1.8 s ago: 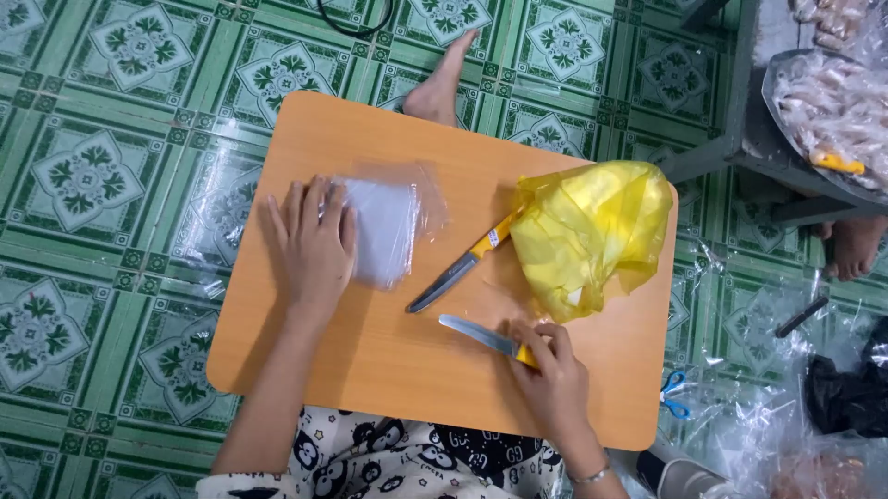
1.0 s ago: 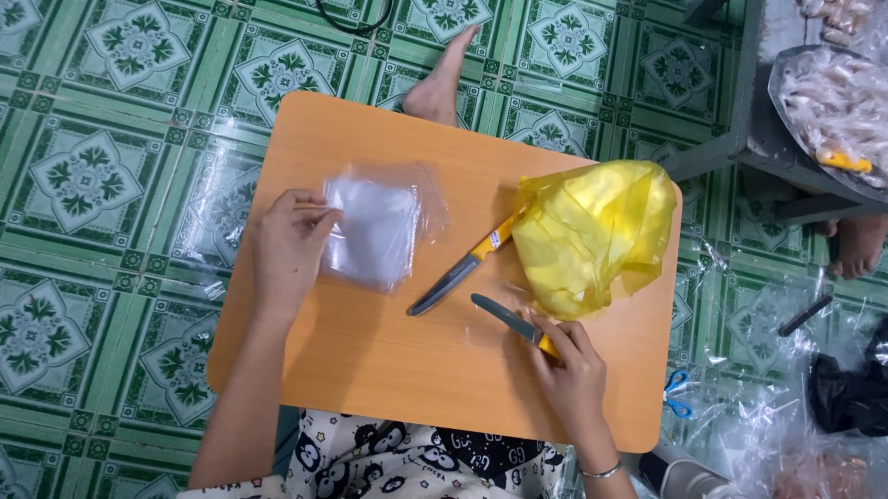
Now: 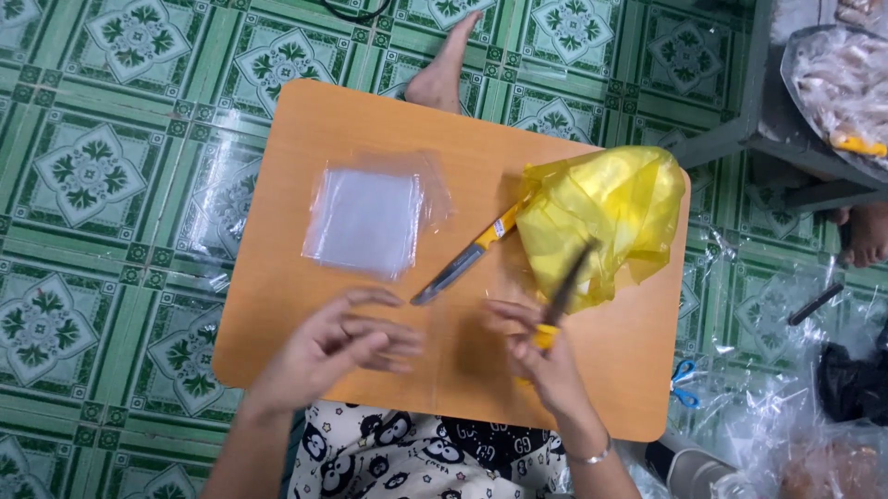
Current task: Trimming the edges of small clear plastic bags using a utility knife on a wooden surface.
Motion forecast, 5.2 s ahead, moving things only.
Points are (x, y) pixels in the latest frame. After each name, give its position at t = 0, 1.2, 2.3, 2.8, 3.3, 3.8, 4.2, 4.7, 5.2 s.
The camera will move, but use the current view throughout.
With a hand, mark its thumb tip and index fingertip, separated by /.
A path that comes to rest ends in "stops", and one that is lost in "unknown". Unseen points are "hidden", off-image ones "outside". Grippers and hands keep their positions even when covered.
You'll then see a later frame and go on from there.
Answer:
yellow-handled knife: (551, 322) (573, 335) (528, 315) (526, 311) (543, 329) (505, 327) (498, 326) (530, 342) (524, 371)
small clear plastic bag: (437, 353) (479, 346) (474, 358) (471, 358) (461, 369) (438, 365) (446, 370) stops
left hand: (377, 339)/(395, 295) (443, 334)/(444, 295) (460, 347)/(466, 339) (456, 344)/(459, 339) (431, 363)/(435, 366) (396, 349)/(396, 349) (419, 367)/(425, 326) (442, 375)/(441, 331) (445, 378)/(456, 334)
right hand: (515, 347)/(494, 305) (501, 344)/(507, 335) (478, 355)/(478, 345) (477, 349)/(476, 339) (493, 362)/(495, 361) (478, 353)/(478, 356) (473, 347)/(477, 350) (526, 360)/(526, 344) (534, 389)/(529, 370)

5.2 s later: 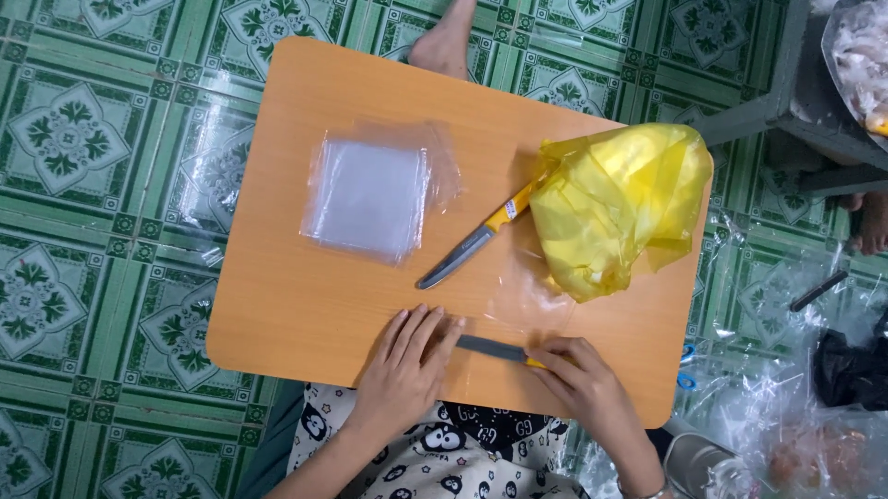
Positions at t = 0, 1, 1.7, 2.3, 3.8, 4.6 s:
yellow-handled knife: (526, 356) (518, 328) (522, 326) (550, 317) (532, 313) (503, 325)
small clear plastic bag: (450, 356) (446, 355) (446, 354) (446, 356) (435, 352) (430, 351)
right hand: (535, 374)/(531, 355) (541, 352)/(519, 324) (549, 352)/(521, 323) (579, 345)/(554, 318) (556, 340)/(534, 317) (524, 350)/(504, 329)

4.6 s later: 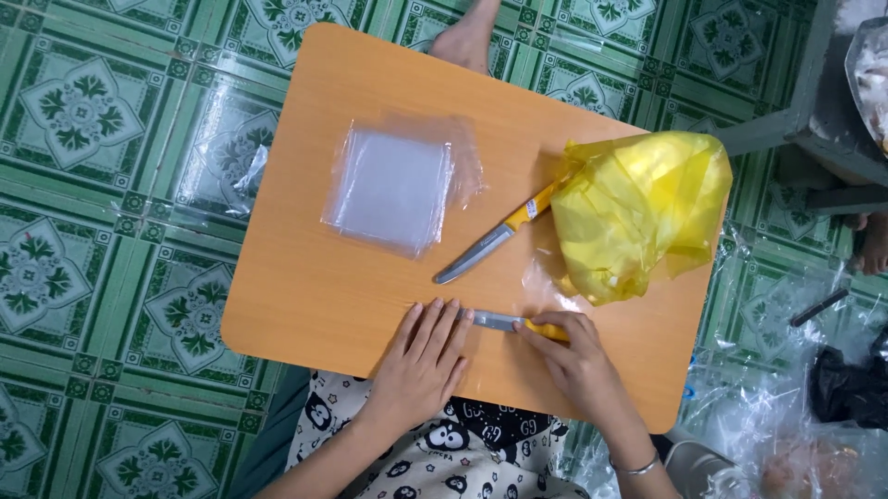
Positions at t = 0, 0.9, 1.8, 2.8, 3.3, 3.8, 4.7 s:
yellow-handled knife: (518, 324) (517, 317) (477, 317) (486, 312) (502, 292) (522, 296) (522, 296)
small clear plastic bag: (444, 347) (442, 344) (441, 341) (442, 340) (448, 343) (449, 347) (432, 411)
left hand: (467, 361)/(465, 311) (468, 363)/(463, 310) (469, 358)/(459, 308) (469, 361)/(463, 307) (471, 365)/(464, 309) (470, 369)/(465, 316) (422, 436)/(454, 399)
right hand: (536, 351)/(518, 328) (540, 344)/(515, 319) (495, 328)/(491, 297) (502, 326)/(500, 296) (504, 326)/(495, 301) (560, 314)/(556, 307) (559, 282)/(577, 247)

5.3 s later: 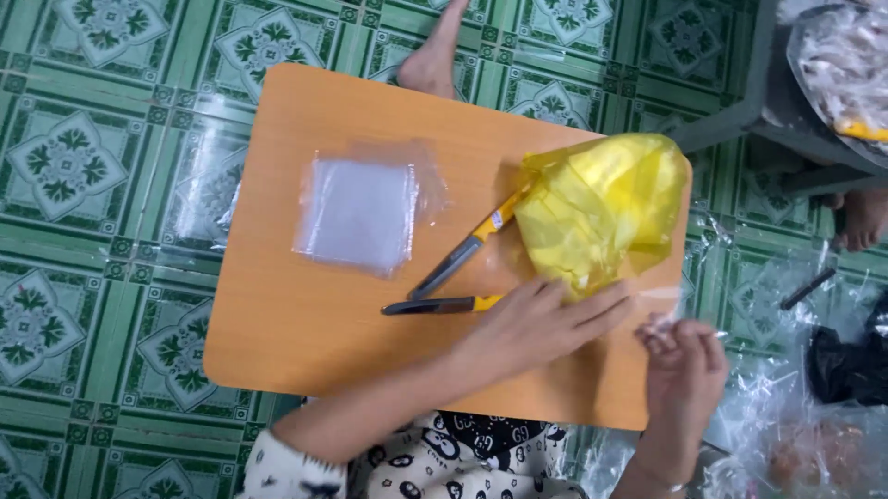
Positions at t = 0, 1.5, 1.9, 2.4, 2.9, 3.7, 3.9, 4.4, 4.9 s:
small clear plastic bag: hidden (358, 217) (358, 217) (360, 211) (415, 335) (452, 352) (465, 356) (473, 355) (471, 371)
yellow plastic bag: (599, 211) (617, 211) (608, 219) (601, 221) stops
left hand: (567, 312)/(622, 295) (583, 253)/(611, 242) (416, 249)/(403, 202) (384, 260)/(360, 212) (384, 399)/(387, 332) (420, 355)/(404, 299) (437, 330)/(453, 309) (419, 342)/(439, 336) (444, 389)/(436, 340)
right hand: (684, 330)/(683, 331) (650, 221)/(676, 206) (628, 262)/(661, 196) (599, 335)/(606, 324) (465, 370)/(449, 300) (480, 351)/(472, 332) (487, 356)/(477, 336) (518, 381)/(504, 356) (492, 388)/(488, 364)

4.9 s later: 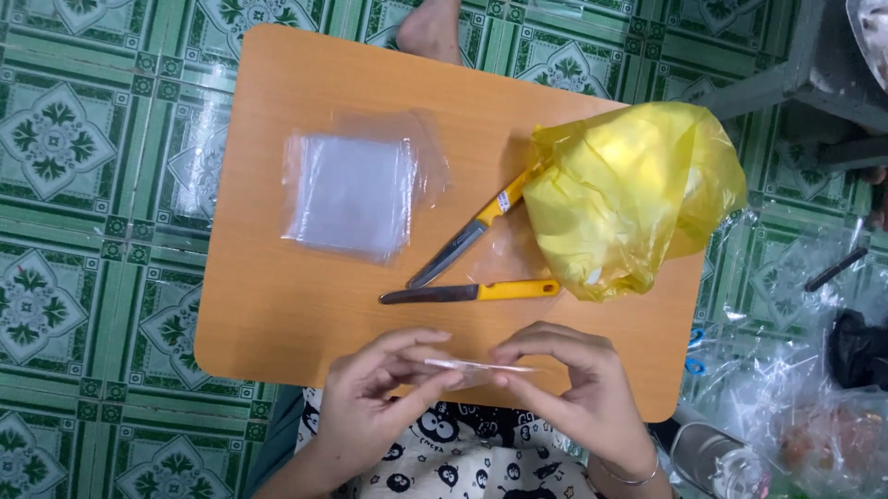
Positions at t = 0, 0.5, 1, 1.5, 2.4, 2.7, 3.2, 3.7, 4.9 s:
yellow-handled knife: (475, 292) (475, 292) (475, 292) (475, 292) (493, 299) (523, 331) (494, 340) (491, 332) (501, 323)
small clear plastic bag: (479, 369) (485, 378) (486, 381) (459, 377) (417, 335) (409, 336) (408, 343) (411, 344) (419, 342)
left hand: (448, 387)/(440, 335) (469, 388)/(472, 370) (467, 386)/(470, 375) (409, 365)/(428, 358) (377, 322)/(377, 320) (385, 316)/(378, 301) (382, 332)/(411, 294) (419, 358)/(423, 319) (426, 364)/(432, 323)
right hand: (501, 387)/(497, 362) (499, 386)/(493, 373) (501, 385)/(499, 371) (489, 369)/(488, 366) (512, 309)/(509, 292) (543, 351)/(541, 323) (519, 362)/(513, 340) (513, 356)/(508, 334) (532, 347)/(519, 324)

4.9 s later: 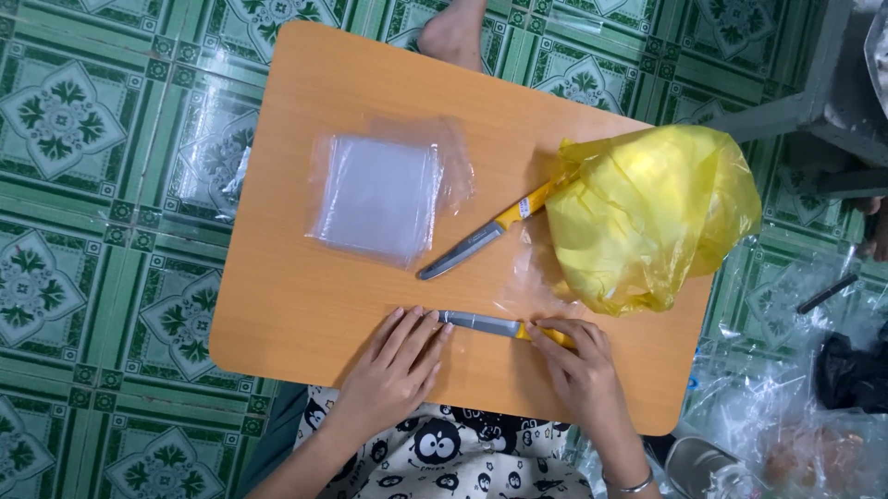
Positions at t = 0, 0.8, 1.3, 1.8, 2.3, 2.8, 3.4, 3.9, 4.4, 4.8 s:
yellow-handled knife: (516, 328) (528, 325) (517, 321) (528, 327) (544, 312) (527, 345) (491, 328) (485, 324) stops
left hand: (436, 365)/(445, 325) (435, 367)/(445, 320) (440, 364)/(449, 317) (443, 364)/(449, 318) (443, 365)/(448, 318) (444, 362)/(448, 316) (448, 372)/(452, 326) (445, 368)/(438, 322) (458, 386)/(441, 322) (457, 389)/(443, 326)
right hand: (541, 354)/(529, 330) (537, 344)/(527, 324) (533, 343)/(522, 321) (549, 348)/(537, 327) (568, 336)/(558, 316) (550, 365)/(540, 342) (511, 346)/(501, 323) (507, 343)/(496, 324) stops

